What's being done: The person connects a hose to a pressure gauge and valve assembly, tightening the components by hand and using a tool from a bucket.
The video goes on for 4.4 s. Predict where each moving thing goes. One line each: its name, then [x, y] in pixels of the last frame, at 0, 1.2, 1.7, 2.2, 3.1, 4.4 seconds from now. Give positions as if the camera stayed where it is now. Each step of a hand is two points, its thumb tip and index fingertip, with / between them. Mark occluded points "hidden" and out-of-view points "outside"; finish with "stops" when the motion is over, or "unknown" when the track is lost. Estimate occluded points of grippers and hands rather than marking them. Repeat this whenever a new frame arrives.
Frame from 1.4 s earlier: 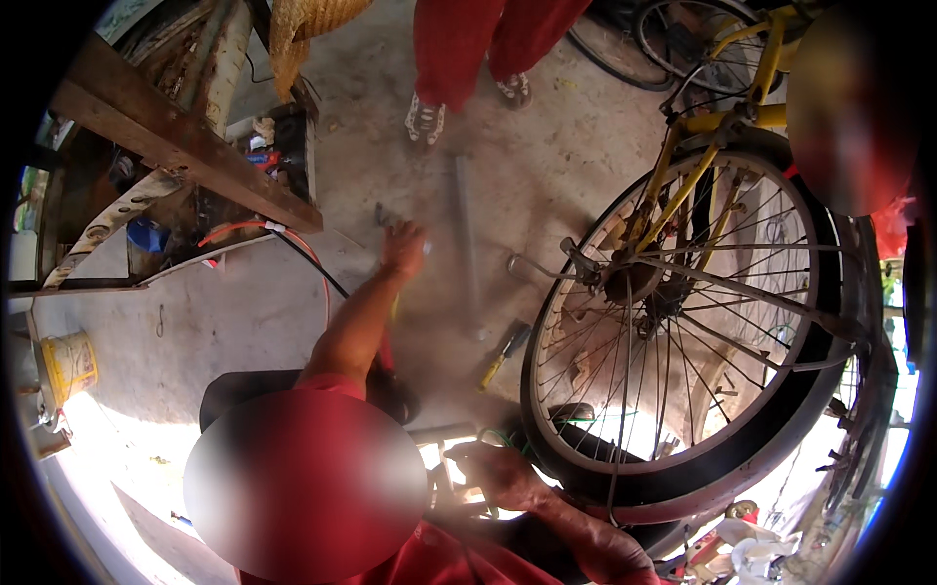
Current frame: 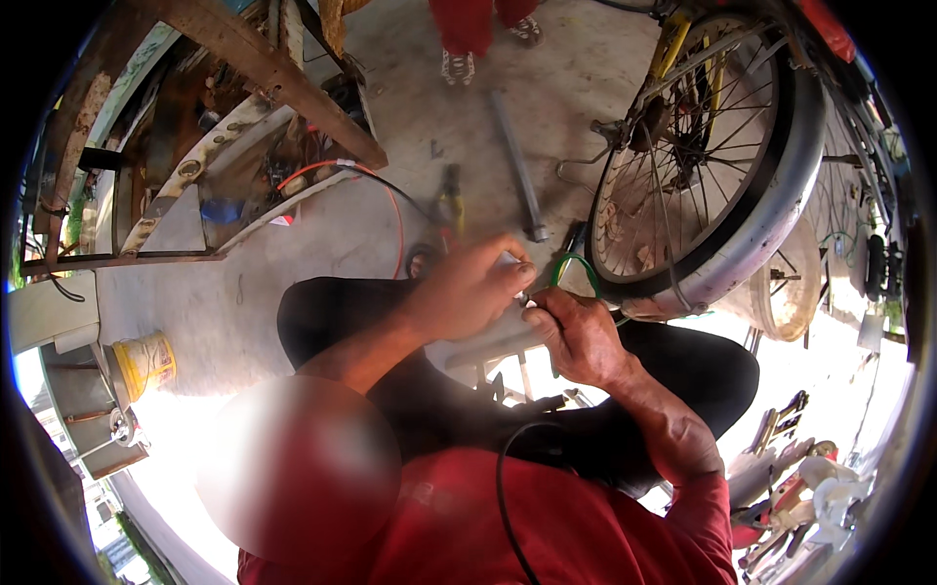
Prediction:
green hose with metal fitting: [562, 268] [577, 364] [586, 269] [567, 364] [559, 366] [576, 279]
white thread seal tape: [508, 259] hidden hidden hidden [540, 302] [526, 297]
left hand: [528, 272]/[523, 280] [547, 267]/[538, 281] [542, 257]/[535, 262] [545, 259]/[535, 276] [547, 272]/[548, 275] [529, 281]/[518, 267]
right hand: [529, 316]/[536, 309] [547, 294]/[534, 317] [539, 299]/[544, 285] [537, 302]/[528, 297] [536, 317]/[539, 297] [537, 319]/[549, 304]

